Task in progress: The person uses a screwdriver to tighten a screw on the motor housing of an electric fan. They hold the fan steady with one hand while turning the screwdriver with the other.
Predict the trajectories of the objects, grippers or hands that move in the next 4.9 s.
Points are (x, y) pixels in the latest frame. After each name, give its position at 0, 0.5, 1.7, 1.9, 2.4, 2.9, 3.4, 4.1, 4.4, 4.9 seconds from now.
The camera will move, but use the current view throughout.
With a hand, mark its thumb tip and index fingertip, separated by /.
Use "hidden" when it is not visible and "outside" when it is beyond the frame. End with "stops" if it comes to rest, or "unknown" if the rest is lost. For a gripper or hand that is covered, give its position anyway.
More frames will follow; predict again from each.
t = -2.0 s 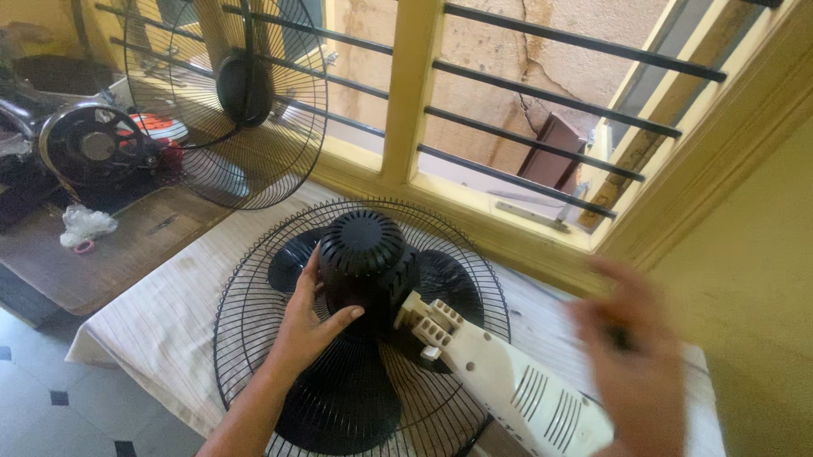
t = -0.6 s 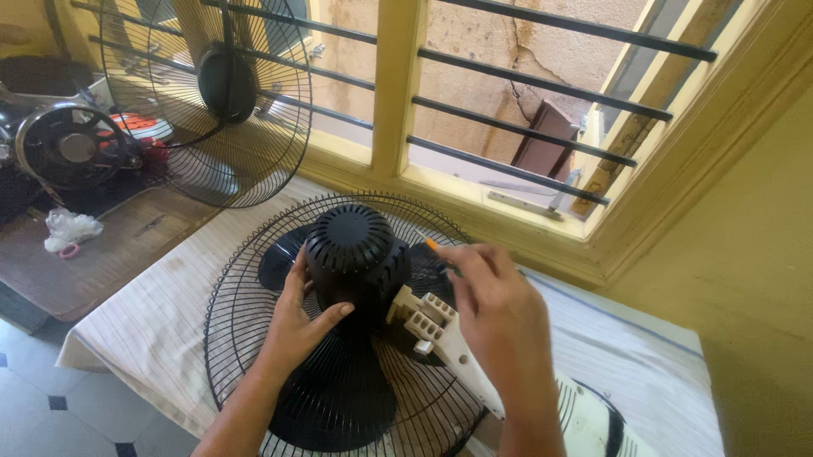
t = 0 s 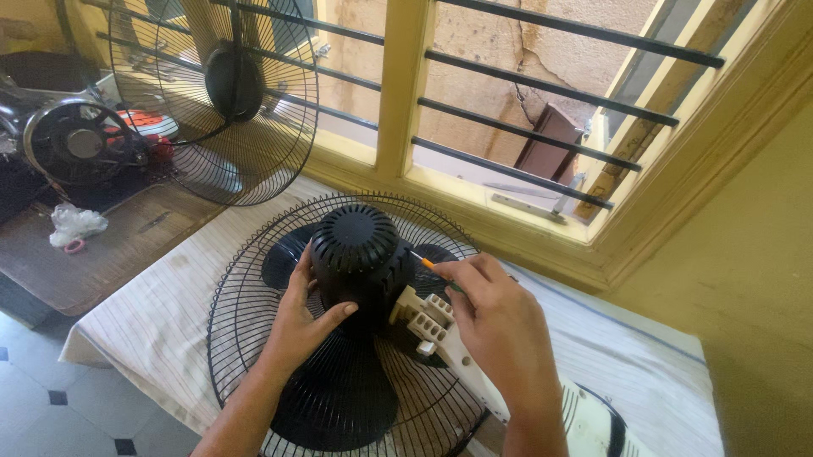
green and orange screwdriver: (440, 273) (433, 273) (413, 278) (419, 288) (426, 278) (419, 285) (423, 281) (410, 289) (407, 286) (414, 288)
right hand: (449, 293)/(441, 274) (442, 290)/(432, 270) (422, 306)/(416, 285) (424, 302)/(430, 301) (432, 294)/(433, 287) (427, 300)/(431, 299) (426, 293)/(424, 270) (421, 308)/(417, 287) (419, 305)/(417, 285) (421, 305)/(416, 280)

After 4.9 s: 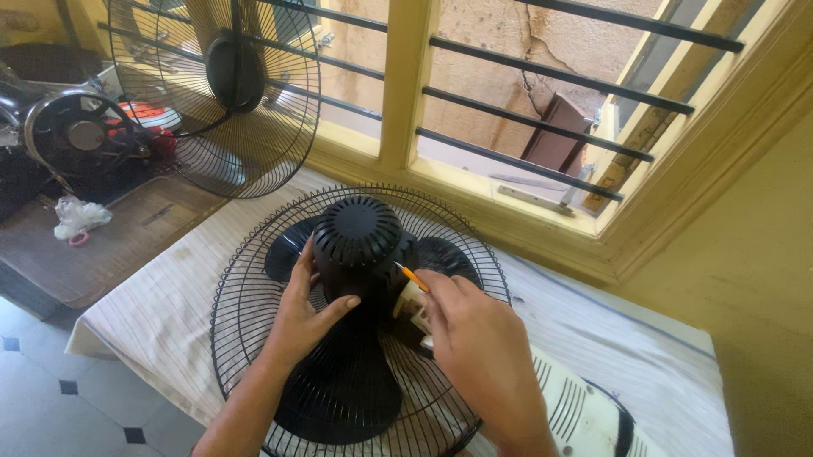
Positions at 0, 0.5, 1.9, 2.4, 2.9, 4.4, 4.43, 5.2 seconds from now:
green and orange screwdriver: (418, 282) (443, 283) (477, 296) (462, 266) (457, 267) stops
right hand: (426, 299)/(421, 274) (435, 293)/(445, 272) (469, 300)/(481, 275) (478, 254)/(473, 220) (470, 253)/(467, 214) (475, 256)/(480, 245) stops

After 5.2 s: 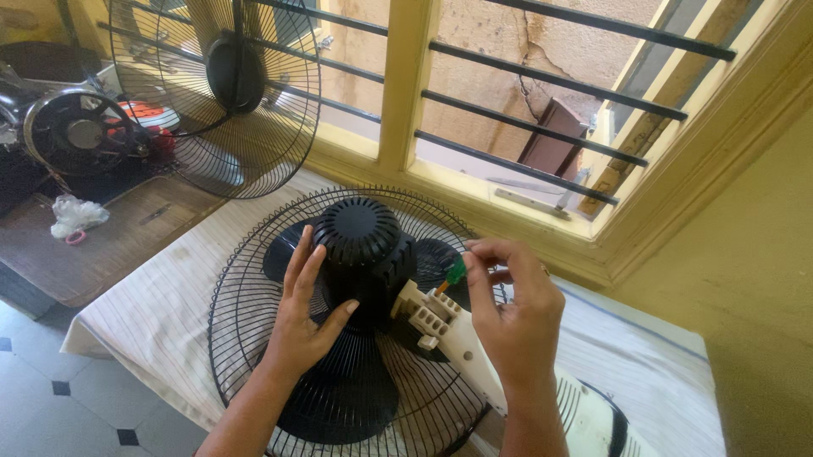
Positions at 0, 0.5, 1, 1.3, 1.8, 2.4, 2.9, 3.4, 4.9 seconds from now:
left hand: (354, 305)/(320, 247) (353, 303)/(320, 246) (351, 300)/(321, 246) (351, 300)/(322, 245) (350, 300)/(321, 244) (350, 300)/(320, 246) (350, 300)/(320, 246) (349, 300)/(320, 245) (317, 276)/(294, 225)

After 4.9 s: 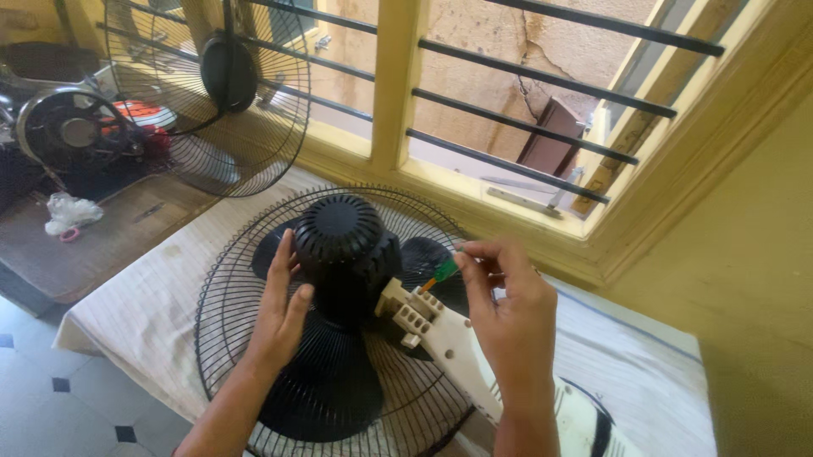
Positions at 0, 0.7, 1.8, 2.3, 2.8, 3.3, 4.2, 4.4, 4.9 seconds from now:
green and orange screwdriver: (443, 270) (443, 265) (466, 291) (475, 288) (470, 276) (417, 283) (464, 250) (452, 251) (457, 251)
left hand: (310, 286)/(286, 234) (328, 237)/(315, 178) (412, 266)/(394, 265) (418, 254)/(404, 252) (418, 247)/(406, 242) (383, 232)/(376, 229) (402, 220)/(395, 214) stops
right hand: (461, 261)/(469, 254) (456, 262)/(461, 245) (477, 293)/(484, 278) (467, 286)/(492, 278) (482, 280)/(492, 267) (415, 285)/(427, 287) (453, 248)/(473, 242) (461, 248)/(471, 237) (463, 247)/(484, 235)

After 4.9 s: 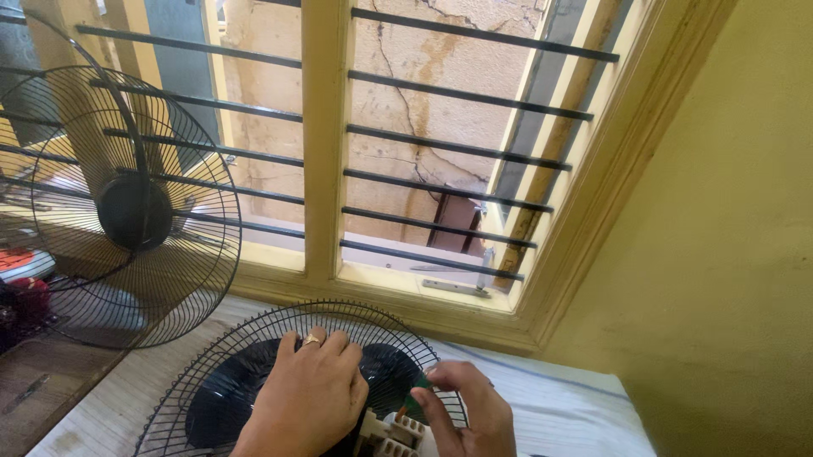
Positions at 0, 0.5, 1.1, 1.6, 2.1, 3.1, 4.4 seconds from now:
green and orange screwdriver: (415, 396) (416, 398) (412, 388) (423, 400) (425, 399) (430, 396) (408, 416)
right hand: (420, 389)/(438, 376) (432, 390)/(439, 382) (428, 378)/(433, 367) (443, 391)/(447, 375) (442, 395)/(440, 374) (427, 404)/(428, 364) (421, 424)/(404, 383)

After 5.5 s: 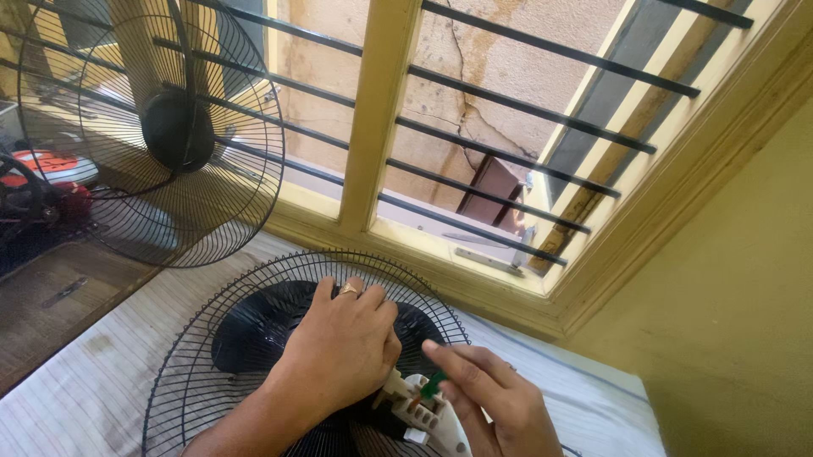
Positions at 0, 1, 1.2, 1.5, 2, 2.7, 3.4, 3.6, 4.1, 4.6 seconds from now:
green and orange screwdriver: (432, 386) (472, 366) (463, 366) stops
right hand: (449, 386)/(435, 350) (488, 367)/(489, 325) (476, 367)/(480, 321) (476, 364)/(463, 317) (470, 368)/(465, 331) (483, 359)/(490, 349) (486, 357)/(494, 349) (480, 357)/(493, 347) (483, 358)/(489, 348) (481, 355)/(486, 345)

